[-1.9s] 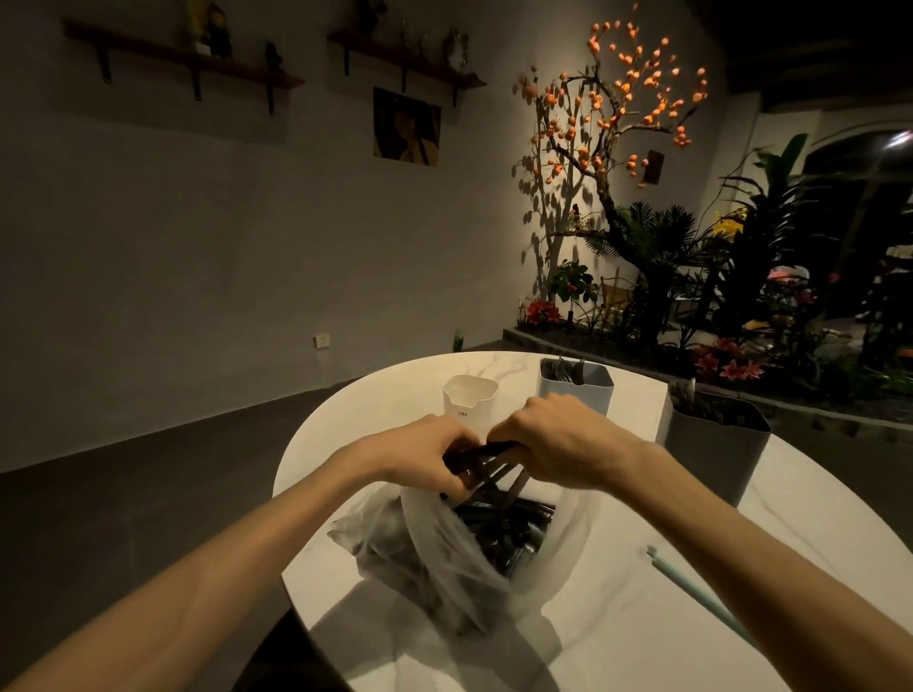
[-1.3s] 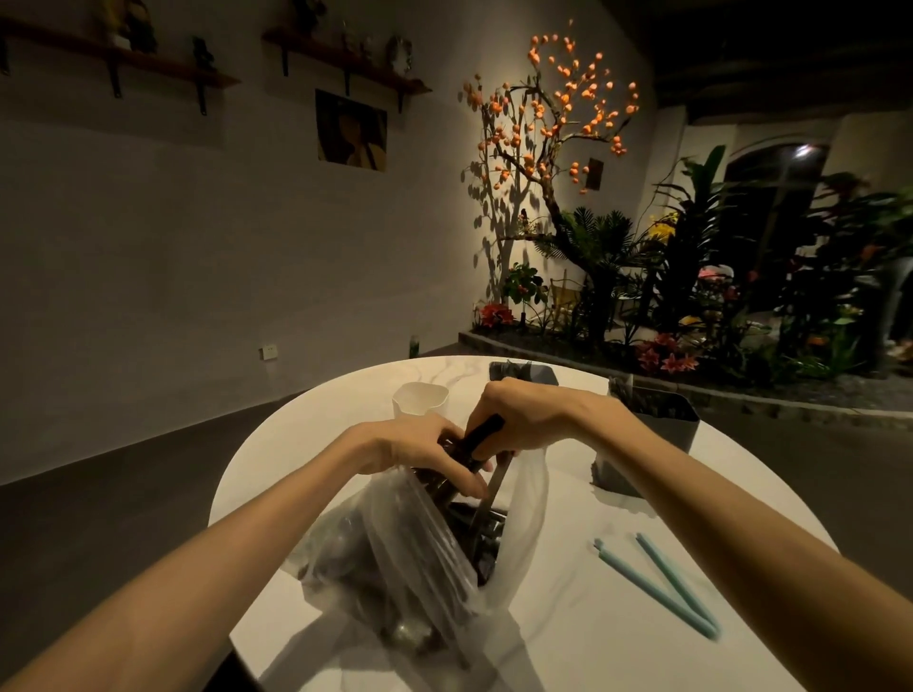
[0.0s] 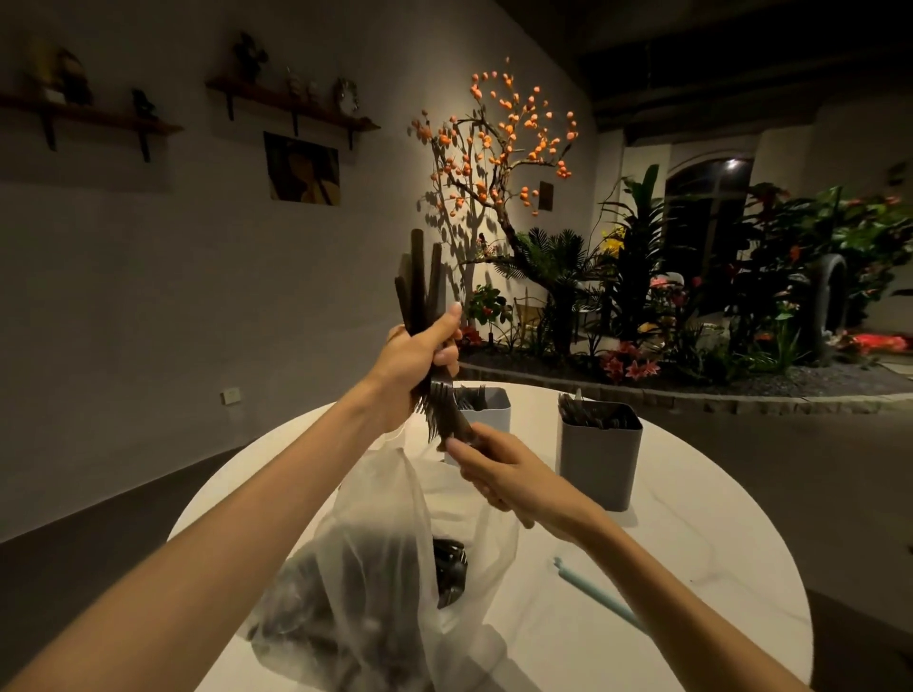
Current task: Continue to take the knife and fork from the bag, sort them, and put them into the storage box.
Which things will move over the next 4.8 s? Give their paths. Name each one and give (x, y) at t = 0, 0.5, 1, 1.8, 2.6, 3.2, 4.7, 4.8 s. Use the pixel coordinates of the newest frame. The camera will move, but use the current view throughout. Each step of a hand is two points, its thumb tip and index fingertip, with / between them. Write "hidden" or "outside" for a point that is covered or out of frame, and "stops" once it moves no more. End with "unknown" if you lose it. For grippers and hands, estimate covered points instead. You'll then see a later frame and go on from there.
bunch of metal forks: (424, 335) (485, 496) (498, 583) (507, 569) (492, 500) (481, 519) (471, 513) (472, 513)
bunch of metal table knives: (456, 425) (585, 529) (598, 500) (593, 494) (570, 451) (593, 445) (568, 486) (566, 486)
left hand: (461, 308)/(460, 339) (519, 454)/(507, 492) (557, 550)/(557, 572) (551, 515)/(551, 534) (526, 457)/(539, 475) (511, 460)/(525, 485) (481, 455)/(492, 453) (480, 456)/(492, 452)
right hand: (448, 442)/(440, 450) (556, 504)/(540, 522) (560, 484)/(551, 505) (548, 466)/(545, 496) (557, 423)/(537, 445) (564, 420)/(553, 440) (537, 466)/(531, 503) (535, 470)/(525, 502)

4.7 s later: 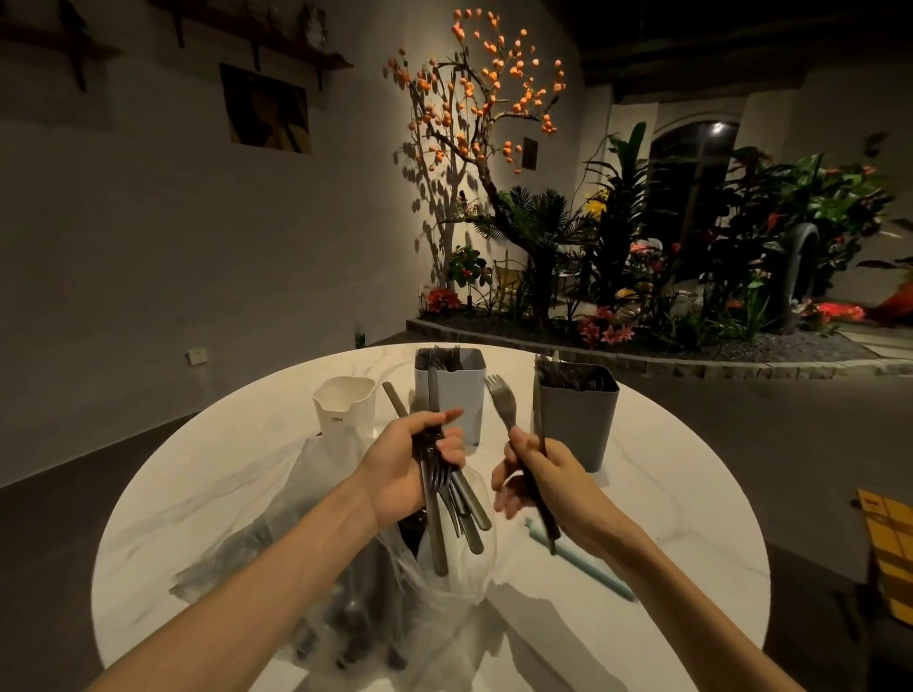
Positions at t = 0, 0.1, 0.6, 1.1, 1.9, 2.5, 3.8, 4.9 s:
bunch of metal forks: (439, 478) (441, 478) (444, 461) (409, 471) (446, 474) (539, 444) (531, 462) (554, 447)
bunch of metal table knives: (542, 449) (540, 449) (528, 459) (570, 443) (545, 426) (551, 451) (492, 482) (490, 488)
left hand: (451, 417)/(464, 415) (451, 419)/(463, 414) (450, 416)/(463, 406) (433, 406)/(448, 412) (502, 403)/(508, 427) (467, 423)/(486, 423) (504, 432)/(505, 444) (503, 469)/(511, 482)
right hand: (510, 429)/(503, 467) (508, 433)/(496, 466) (472, 463)/(473, 484) (509, 427)/(512, 449) (513, 404)/(492, 413) (515, 428)/(497, 450) (486, 463)/(492, 488) (515, 433)/(518, 469)

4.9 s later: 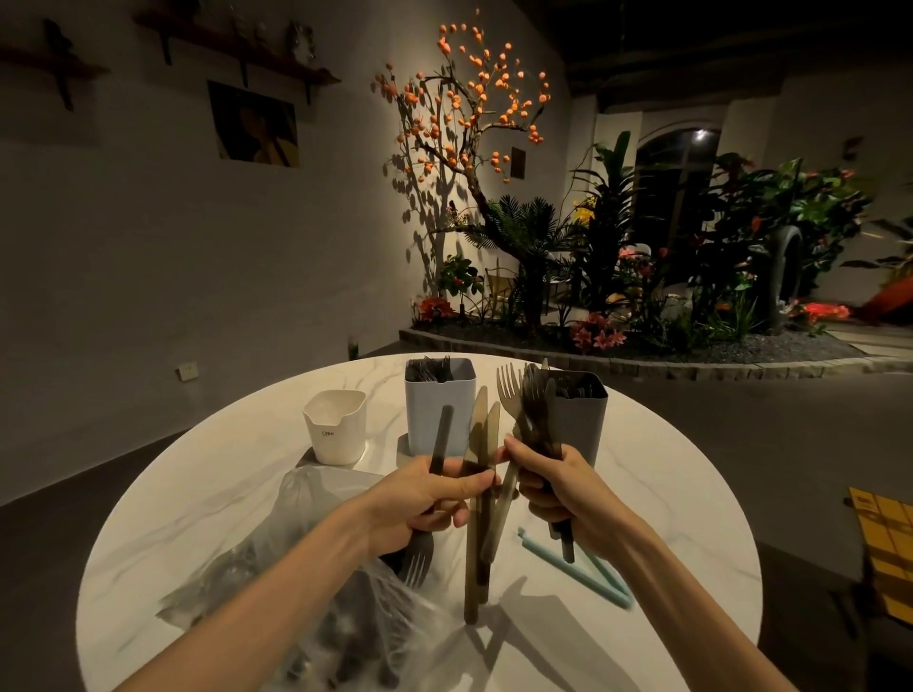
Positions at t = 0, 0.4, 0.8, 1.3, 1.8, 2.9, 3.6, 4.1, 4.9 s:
bunch of metal forks: (542, 457) (534, 462) (533, 459) (527, 471) (483, 484) (481, 492) (480, 491) (448, 493) (453, 504)
bunch of metal table knives: (479, 499) (480, 491) (487, 499) (480, 499) (525, 477) (522, 485) (516, 496) (546, 492) (551, 471)
left hand: (492, 480)/(500, 492) (494, 462)/(503, 459) (491, 461)/(496, 475) (473, 458)/(486, 482) (501, 419)/(508, 460) (494, 453)/(496, 486) (493, 457)/(503, 499) (462, 456)/(484, 479) (496, 455)/(518, 471)
right hand: (504, 443)/(507, 480) (506, 433)/(518, 488) (495, 455)/(503, 483) (509, 428)/(491, 476) (497, 438)/(478, 463) (492, 426)/(477, 458) (494, 436)/(479, 461) (540, 426)/(516, 454) (507, 426)/(501, 442)

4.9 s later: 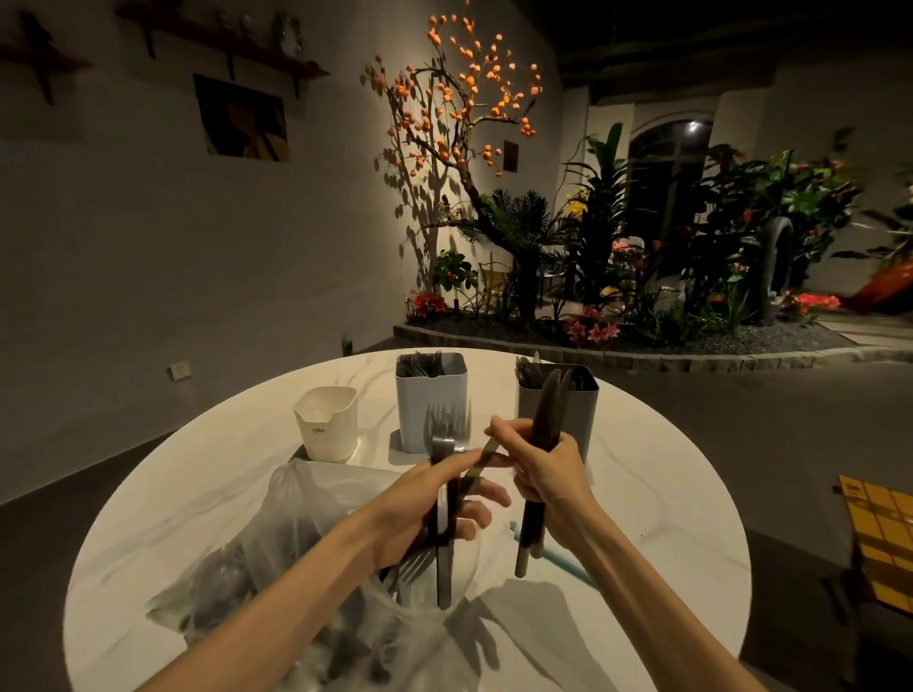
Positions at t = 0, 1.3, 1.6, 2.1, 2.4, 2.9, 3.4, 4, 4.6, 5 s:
bunch of metal forks: (444, 499) (467, 520) (475, 517) (475, 518) (454, 409) (483, 349) (490, 355) (459, 363) (441, 318) (428, 354)
bunch of metal table knives: (541, 464) (556, 525) (561, 512) (554, 515) (560, 417) (576, 305) (548, 359) stops
left hand: (485, 449)/(508, 465) (511, 489)/(494, 536) (523, 496)/(507, 538) (524, 498)/(499, 538) (501, 398)/(476, 429) (515, 350)/(498, 373) (520, 360)/(508, 378) (484, 376)/(479, 398) (391, 367)/(396, 360) (377, 363)/(386, 355)
right hand: (497, 420)/(492, 436) (520, 481)/(525, 523) (527, 483)/(533, 518) (524, 494)/(530, 526) (523, 399)/(541, 433) (556, 290)/(568, 315) (529, 313)/(531, 325) (425, 299)/(432, 319) (416, 272)/(429, 292) (415, 289)/(413, 303)

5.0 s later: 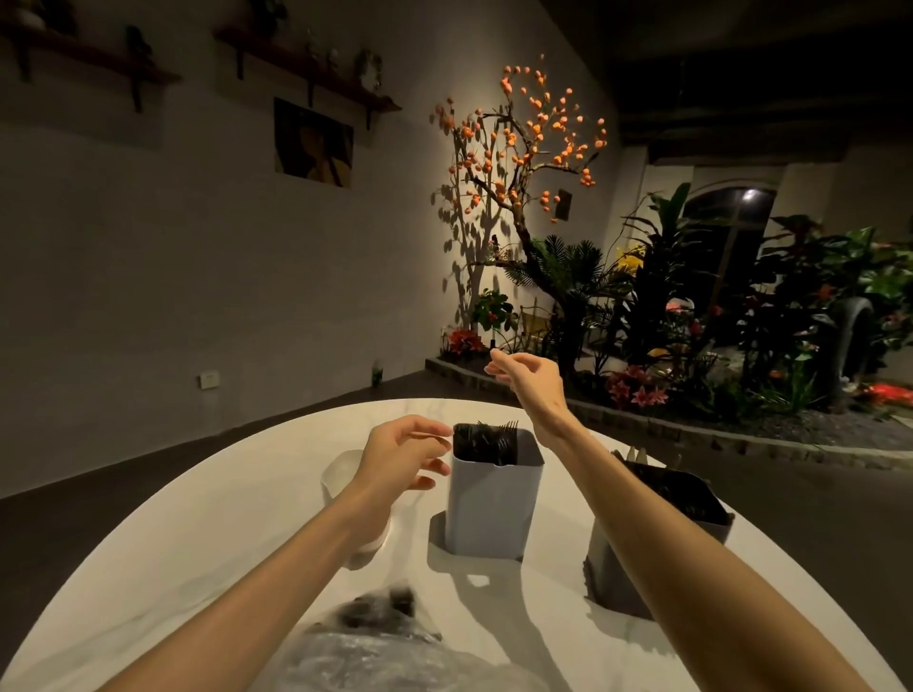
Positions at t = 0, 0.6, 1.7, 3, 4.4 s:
translucent plastic bag: (378, 656) outside outside (357, 655) (357, 655)
small bunch of metal forks: hidden hidden outside (376, 591) (390, 580)
left hand: (437, 444)/(449, 436) outside outside/(357, 600) (337, 488)/(363, 544) (438, 550)/(455, 577)
right hand: (492, 350)/(486, 366) outside/(391, 690) outside/(368, 679) (420, 580)/(387, 563) (524, 522)/(498, 516)

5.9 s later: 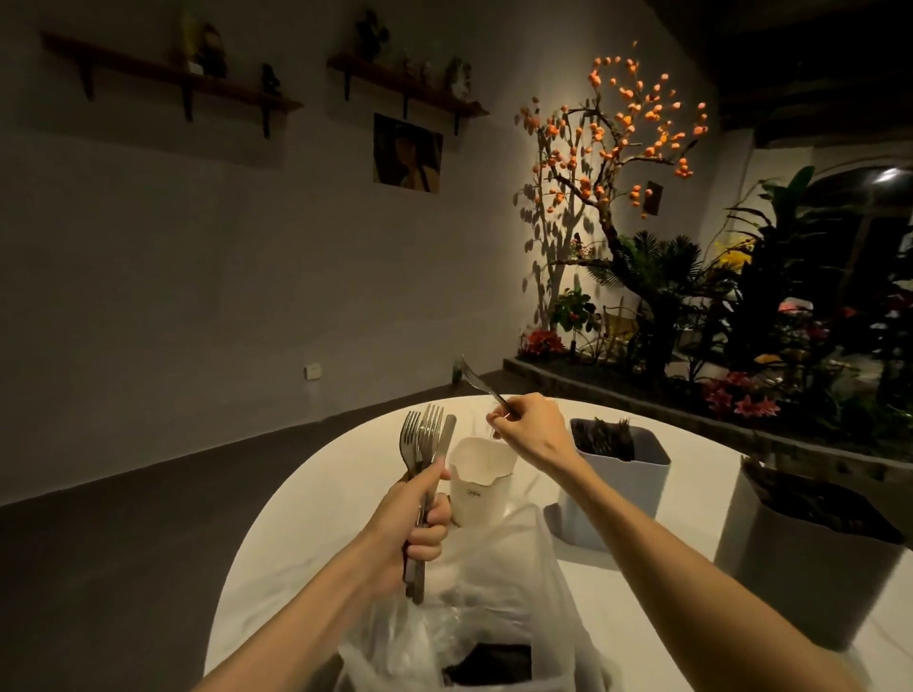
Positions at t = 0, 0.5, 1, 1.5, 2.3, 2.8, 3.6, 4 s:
small bunch of metal forks: (419, 492) (418, 500) (425, 472) (471, 449) (553, 494) (636, 549) (709, 551) (759, 601)
metal table knife: (441, 449) (451, 445) (520, 407) (536, 443) (558, 531) (585, 623) (600, 587) (616, 547)
left hand: (448, 464)/(452, 486) (451, 465)/(461, 489) (447, 443)/(465, 450) (521, 405)/(548, 421) (584, 474)/(599, 488) (664, 555)/(717, 602) (638, 554)/(641, 563) (660, 561)/(654, 600)
right hand: (491, 416)/(492, 429) (471, 395)/(463, 417) (585, 366)/(574, 389) (575, 457)/(554, 488) (583, 505)/(555, 562) (629, 459)/(599, 507) (628, 477)/(621, 477) (738, 521)/(697, 527)

